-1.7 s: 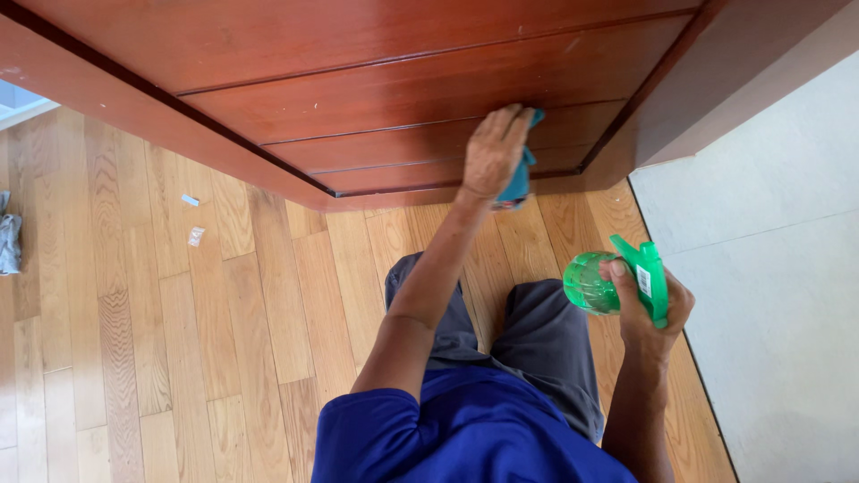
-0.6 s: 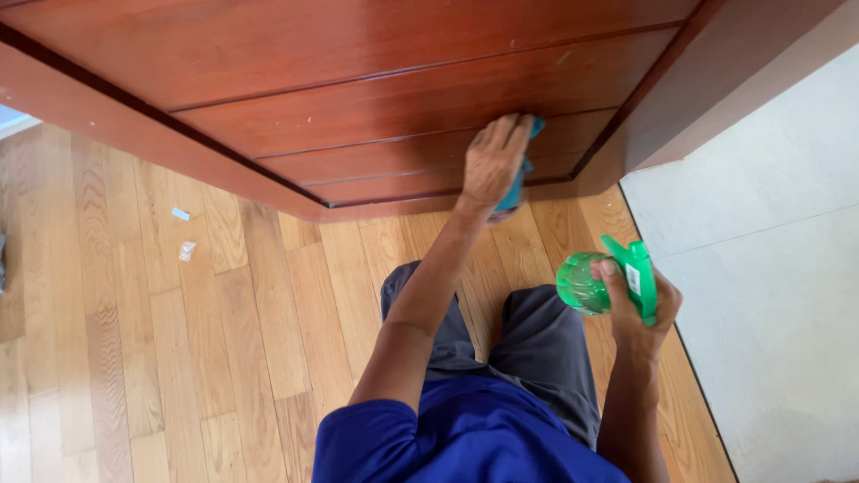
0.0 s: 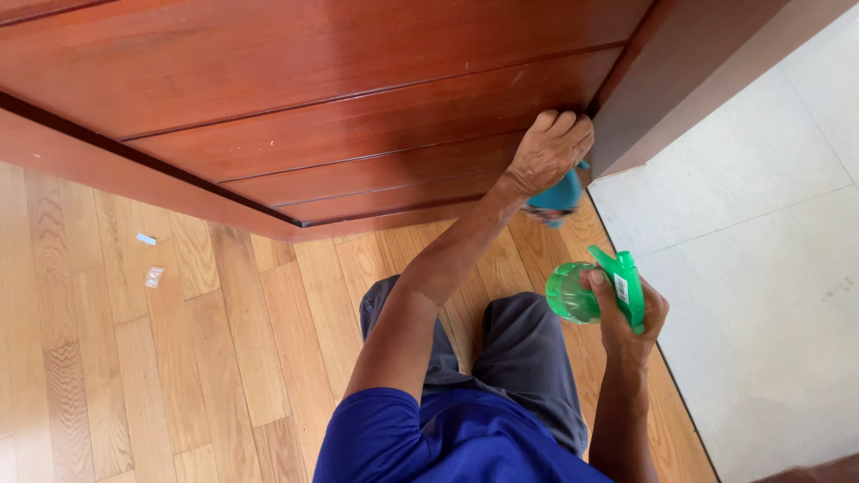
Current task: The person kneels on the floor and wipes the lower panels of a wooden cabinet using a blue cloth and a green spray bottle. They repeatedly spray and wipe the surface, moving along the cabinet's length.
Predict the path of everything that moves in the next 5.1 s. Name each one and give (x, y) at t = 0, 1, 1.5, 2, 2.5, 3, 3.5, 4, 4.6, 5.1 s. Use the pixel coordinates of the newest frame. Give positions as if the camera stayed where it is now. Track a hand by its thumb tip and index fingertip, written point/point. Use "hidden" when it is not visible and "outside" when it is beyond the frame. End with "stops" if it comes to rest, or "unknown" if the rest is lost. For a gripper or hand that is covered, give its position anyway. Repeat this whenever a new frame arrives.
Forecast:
blue cloth: (558, 190) (455, 206) (277, 241) (445, 207) (230, 218) (286, 223) (368, 223) (500, 205) (219, 208) (264, 237)
green spray bottle: (591, 291) (528, 313) (479, 312) (466, 309) (439, 310) (414, 308) (453, 309) (508, 311) (448, 314) (406, 317)
left hand: (578, 141)/(582, 127) (436, 157)/(438, 148) (322, 175)/(320, 170) (423, 169)/(423, 161) (237, 181)/(242, 185) (253, 177)/(250, 173) (407, 175)/(406, 169) (497, 166)/(492, 169) (224, 194)/(215, 182) (221, 201)/(209, 193)
right hand: (597, 270)/(597, 267) (528, 290)/(532, 279) (475, 291)/(478, 284) (460, 286)/(466, 279) (430, 290)/(436, 284) (399, 290)/(407, 285) (446, 290)/(452, 284) (507, 287)/(511, 280) (440, 291)/(446, 284) (395, 301)/(401, 293)

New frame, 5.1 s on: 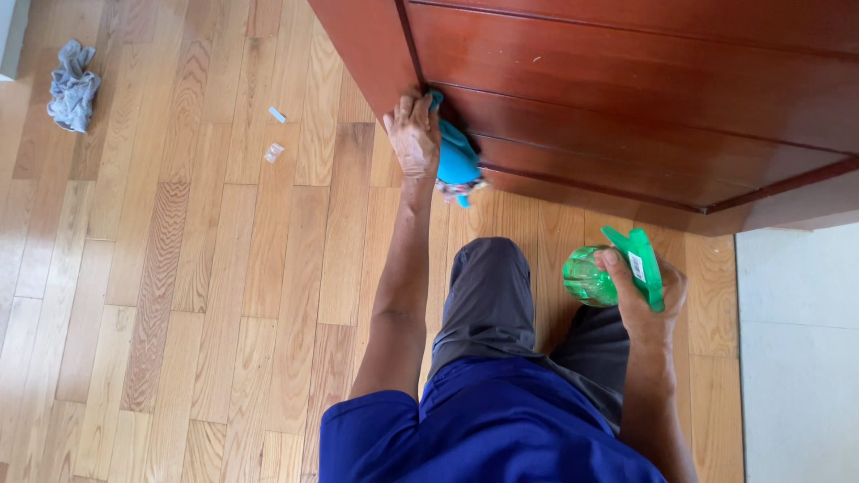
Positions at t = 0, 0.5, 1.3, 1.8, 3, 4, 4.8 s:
blue cloth: (455, 156) (431, 183) (428, 123) (444, 159) (462, 180) (540, 199) (462, 178)
green spray bottle: (609, 272) (607, 277) (616, 280) (622, 272) (617, 277) (637, 281) (617, 278)
left hand: (433, 109)/(429, 98) (417, 129)/(422, 129) (425, 109)/(421, 92) (440, 149)/(438, 134) (431, 138)/(435, 143) (509, 151)/(506, 153) (436, 137)/(432, 137)
right hand: (608, 253)/(609, 249) (609, 257)/(611, 251) (614, 259)/(616, 257) (623, 254)/(624, 254) (615, 261)/(616, 260) (640, 261)/(641, 260) (617, 259)/(617, 257)

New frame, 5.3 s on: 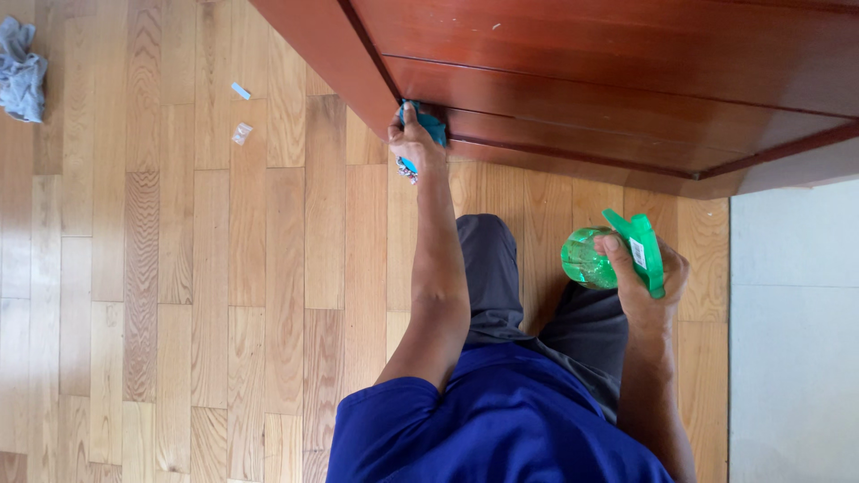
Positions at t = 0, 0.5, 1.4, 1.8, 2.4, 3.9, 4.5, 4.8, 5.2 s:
blue cloth: (425, 131) (460, 153) (592, 167) (550, 163) (639, 177) (713, 194) (560, 166) (474, 153) (443, 138)
green spray bottle: (608, 255) (615, 262) (661, 267) (669, 267) (689, 272) (745, 291) (716, 284) (665, 264) (599, 249)
left hand: (408, 104)/(407, 109) (420, 105)/(418, 108) (586, 124)/(576, 128) (537, 116)/(529, 117) (631, 130)/(619, 134) (718, 146)/(705, 146) (547, 123)/(541, 122) (444, 106)/(436, 109) (439, 110)/(435, 115)
right hand: (608, 240)/(609, 235) (618, 240)/(618, 237) (663, 244)/(663, 243) (674, 243)/(673, 240) (699, 249)/(696, 248) (755, 270)/(748, 270) (721, 261)/(718, 256) (669, 241)/(665, 241) (599, 227)/(598, 224)

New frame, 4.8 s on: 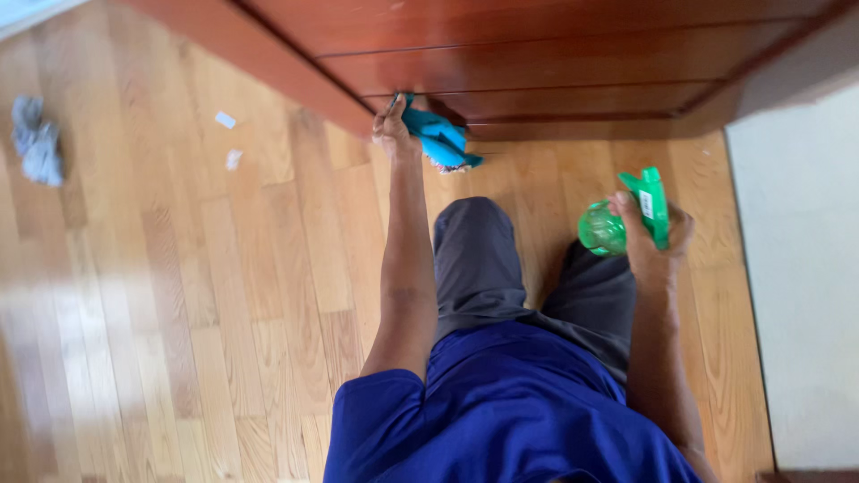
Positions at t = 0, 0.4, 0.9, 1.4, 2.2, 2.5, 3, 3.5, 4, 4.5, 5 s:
blue cloth: (438, 138) (403, 129) (426, 131) (631, 146) (675, 130) (695, 132) (647, 137) (500, 139) (393, 143) (419, 205) (413, 241)
green spray bottle: (621, 220) (554, 216) (570, 214) (659, 231) (698, 232) (707, 230) (694, 228) (588, 231) (490, 223) (435, 239) (442, 244)
left hand: (399, 97)/(392, 102) (394, 102)/(391, 108) (404, 98)/(401, 107) (625, 98)/(614, 101) (671, 91)/(660, 95) (699, 95)/(690, 100) (630, 94)/(619, 98) (479, 104)/(479, 103) (382, 122)/(385, 122) (422, 196)/(418, 196) (402, 241)/(394, 216)
right hand: (621, 196)/(620, 196) (548, 194)/(550, 190) (567, 193)/(569, 190) (663, 206)/(664, 202) (706, 206)/(703, 205) (719, 206)/(714, 207) (707, 203)/(702, 203) (594, 212)/(593, 205) (490, 207)/(491, 205) (421, 234)/(429, 219) (424, 234)/(433, 226)

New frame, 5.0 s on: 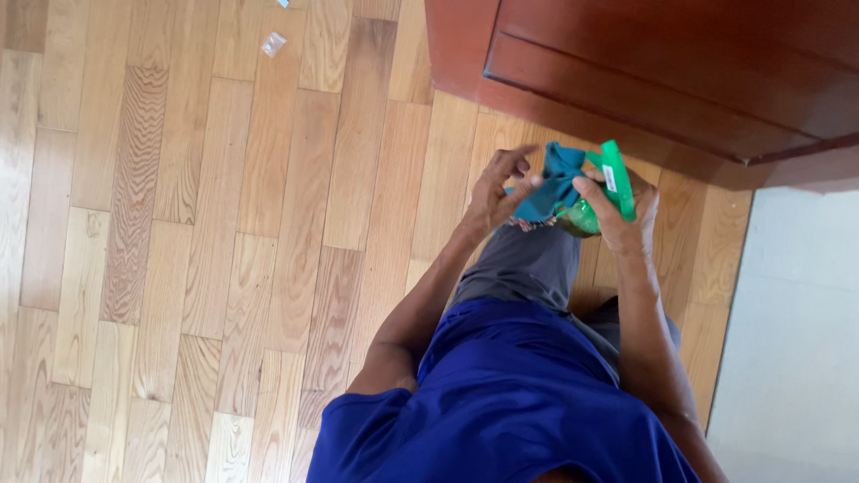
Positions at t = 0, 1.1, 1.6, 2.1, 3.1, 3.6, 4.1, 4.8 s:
blue cloth: (549, 185) (481, 139) (505, 10) (482, 82) (483, 94) (484, 106) (479, 95) (510, 68)
green spray bottle: (595, 199) (594, 176) (615, 180) (630, 184) (623, 174) (629, 180) (639, 191) (673, 201)
left hand: (540, 182)/(533, 153) (488, 101)/(489, 95) outside (512, 33)/(507, 25) (502, 72)/(498, 68) (497, 72)/(492, 73) (508, 44)/(503, 31) (522, 27)/(519, 19)
right hand: (580, 183)/(589, 177) (585, 165)/(588, 164) (607, 169)/(612, 165) (622, 173)/(627, 170) (616, 168)/(620, 163) (622, 171)/(627, 168) (635, 178)/(640, 175) (667, 191)/(674, 187)

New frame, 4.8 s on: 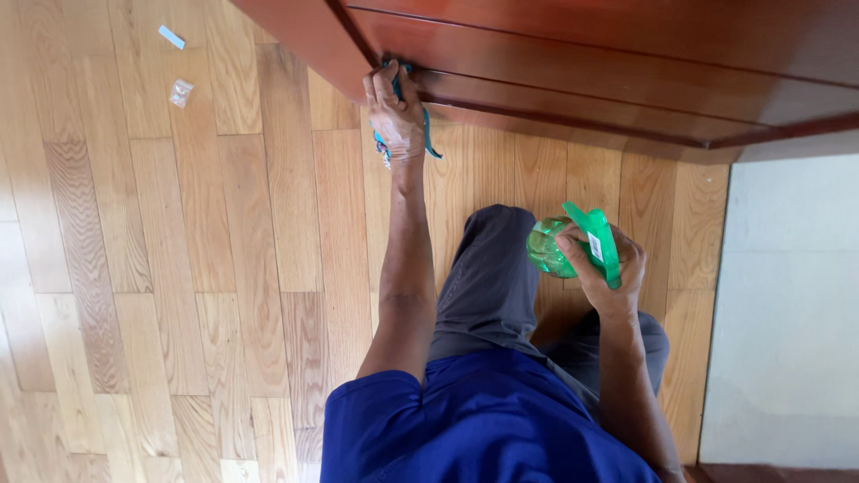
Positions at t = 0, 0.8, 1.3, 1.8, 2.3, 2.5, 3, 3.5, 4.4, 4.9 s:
blue cloth: (400, 114) (642, 119) (667, 131) (461, 120) (349, 109) (375, 69) (613, 92) (598, 120) (707, 126) (646, 159)
green spray bottle: (569, 246) (720, 284) (743, 295) (635, 274) (572, 258) (593, 256) (687, 297) (745, 308) (751, 305) (724, 292)
left hand: (401, 71)/(395, 65) (715, 90)/(708, 84) (721, 95)/(714, 95) (496, 74)/(487, 72) (359, 53)/(353, 54) (329, 32)/(312, 14) (716, 94)/(741, 53) (635, 130)/(668, 128) (687, 123)/(721, 104) (626, 155)/(647, 142)
right hand: (562, 236)/(569, 229) (716, 272)/(722, 266) (744, 282)/(749, 279) (630, 260)/(639, 255) (564, 247)/(572, 240) (586, 243)/(594, 235) (672, 293)/(681, 285) (739, 300)/(746, 297) (741, 297)/(747, 292) (728, 278)/(729, 273)

